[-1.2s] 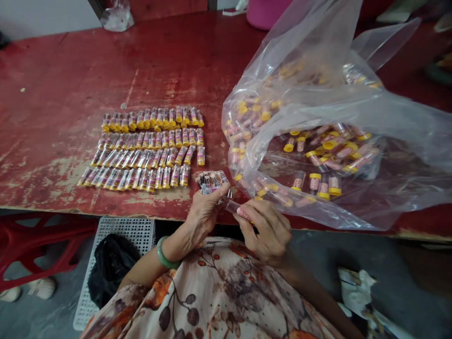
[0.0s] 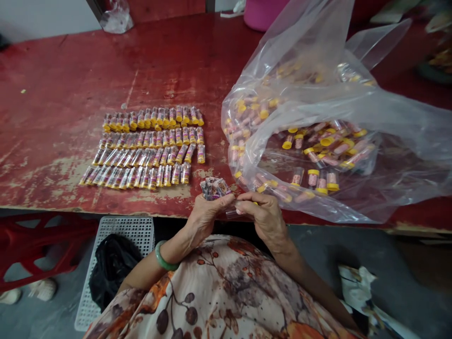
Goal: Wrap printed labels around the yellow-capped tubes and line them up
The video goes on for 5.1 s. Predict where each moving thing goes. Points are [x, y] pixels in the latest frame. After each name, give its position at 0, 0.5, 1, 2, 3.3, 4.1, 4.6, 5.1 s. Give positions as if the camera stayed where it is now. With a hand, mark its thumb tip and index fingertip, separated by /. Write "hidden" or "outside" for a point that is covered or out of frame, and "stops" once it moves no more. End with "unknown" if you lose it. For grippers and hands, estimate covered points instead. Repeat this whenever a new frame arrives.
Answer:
stack of printed labels: [214, 187] [210, 186] [208, 187] [207, 195] [205, 197] stops
yellow-capped tube: [239, 211] [242, 208] [240, 208] [253, 219] [248, 217] [250, 224] [232, 220] [234, 223]
left hand: [233, 194]/[229, 193] [224, 187]/[223, 190] [222, 192]/[220, 190] [222, 196]/[218, 194] [221, 199]/[218, 198] [220, 198]/[218, 200] [220, 199]/[217, 204] [223, 206]/[219, 203]
right hand: [235, 202]/[234, 204] [237, 200]/[237, 204] [235, 201]/[235, 209] [248, 218]/[251, 216] [247, 215]/[249, 216] [247, 216]/[249, 222] [231, 225]/[238, 226] [227, 228]/[233, 220]

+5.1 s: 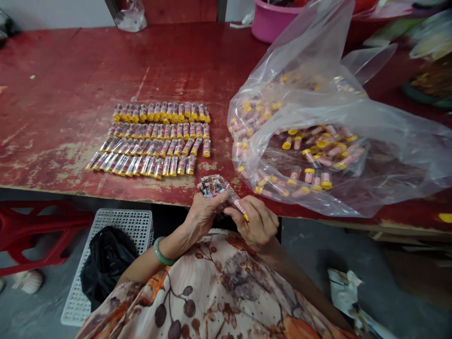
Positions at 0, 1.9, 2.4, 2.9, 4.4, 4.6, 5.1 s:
stack of printed labels: [212, 186] [182, 133] [200, 116] [216, 139] [227, 161] [226, 161] [226, 165]
yellow-capped tube: [239, 206] [192, 140] hidden hidden hidden hidden hidden
yellow-capped tube: hidden hidden hidden hidden [260, 200] [257, 192] [253, 189]
left hand: [230, 190]/[224, 190] [197, 137]/[193, 141] [204, 122]/[199, 125] [228, 145]/[225, 146] [242, 160]/[235, 164] [239, 160]/[234, 166] [240, 165]/[236, 168]
right hand: [232, 211]/[239, 202] [244, 209]/[239, 207] [258, 204]/[254, 202] [308, 152]/[307, 154] [260, 198]/[257, 200] [251, 192]/[253, 189] [246, 190]/[253, 185]

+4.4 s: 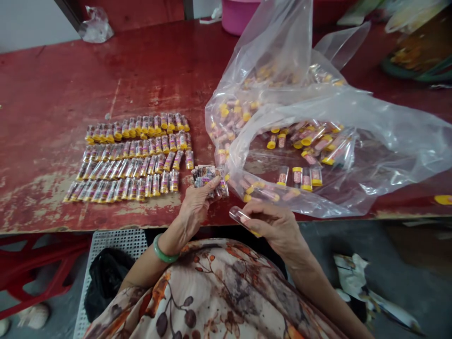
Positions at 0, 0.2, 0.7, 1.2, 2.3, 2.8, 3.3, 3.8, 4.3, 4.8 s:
stack of printed labels: [207, 178] [205, 179] [206, 182] [204, 184] [204, 192] [159, 129] [203, 165] [213, 177] [210, 185] [210, 186]
yellow-capped tube: [244, 220] [240, 210] [236, 207] [224, 199] [220, 197] hidden hidden hidden hidden hidden
yellow-capped tube: [282, 140] [282, 140] [282, 140] [282, 140] [282, 140] [282, 140] [275, 171] [266, 216] [254, 204] [258, 212]
left hand: [221, 177]/[216, 178] [218, 177]/[216, 182] [220, 183]/[218, 183] [219, 186]/[218, 185] [221, 197]/[220, 195] [169, 130]/[164, 139] [211, 168]/[212, 167] [231, 183]/[223, 174] [228, 193]/[221, 184] [225, 188]/[220, 184]
right hand: [243, 220]/[241, 219] [234, 211]/[236, 207] [230, 208]/[235, 203] [236, 211]/[235, 200] [230, 211]/[223, 213] [295, 171]/[293, 176] [274, 144]/[274, 139] [258, 185]/[256, 185] [242, 187]/[242, 192] [253, 215]/[253, 207]

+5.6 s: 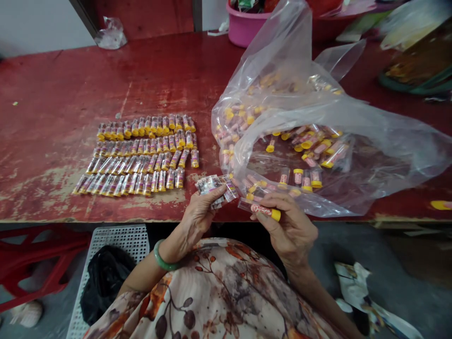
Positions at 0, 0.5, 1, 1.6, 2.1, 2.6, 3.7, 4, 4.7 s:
stack of printed labels: [214, 186] [215, 189] [214, 189] [211, 191] [211, 190] [215, 196] [186, 181] [165, 135] [201, 174]
yellow-capped tube: [260, 210] [259, 209] [248, 209] [245, 209] [238, 210] [234, 199] [202, 177] hidden hidden
left hand: [227, 186]/[224, 182] [228, 188]/[225, 185] [227, 189]/[224, 186] [227, 194]/[223, 190] [227, 195]/[225, 192] [234, 204]/[234, 199] [204, 179]/[202, 180] [174, 137]/[169, 140] [216, 176]/[214, 175]
right hand: [259, 213]/[261, 205] [255, 211]/[260, 204] [248, 212]/[251, 206] [241, 213]/[247, 209] [235, 222]/[241, 208] [241, 209]/[245, 200] [234, 214]/[234, 209] [249, 214]/[248, 214] [271, 147]/[273, 136]

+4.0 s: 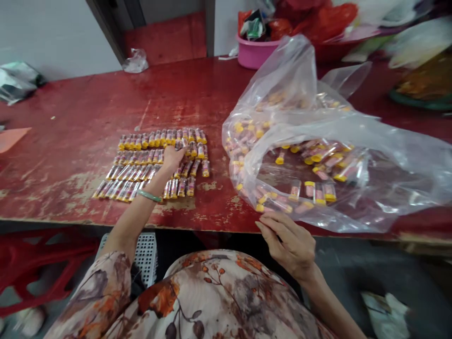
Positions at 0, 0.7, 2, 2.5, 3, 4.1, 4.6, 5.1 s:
stack of printed labels: [179, 146] [213, 182] [244, 192] [239, 193] hidden [236, 200] [249, 201] [264, 203]
yellow-capped tube: [280, 157] hidden [284, 220] [283, 219] [277, 220] [264, 214] [255, 209] [284, 217]
left hand: [187, 148]/[182, 150] [227, 185]/[225, 183] [257, 190]/[251, 190] [253, 188]/[250, 189] unknown
right hand: [260, 223]/[259, 223] [281, 158]/[282, 149] [281, 228]/[279, 210] [278, 227]/[279, 213] [273, 228]/[274, 214] [264, 227]/[268, 220] [249, 219]/[256, 212] [292, 227]/[285, 218]

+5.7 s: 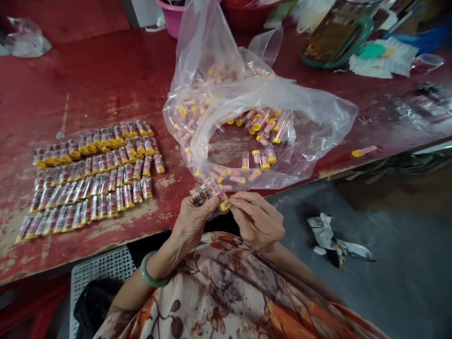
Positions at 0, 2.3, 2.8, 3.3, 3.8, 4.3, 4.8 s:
stack of printed labels: [203, 193] hidden hidden [204, 188] [214, 187] [214, 188] [211, 192]
yellow-capped tube: hidden [245, 190] [244, 194] [245, 190] [253, 196] [267, 199] [253, 220]
right hand: [235, 207]/[230, 202] [225, 198]/[237, 183] [228, 202]/[237, 190] [232, 198]/[239, 188] [242, 204]/[250, 190] [255, 208]/[249, 196] [248, 224]/[245, 211]

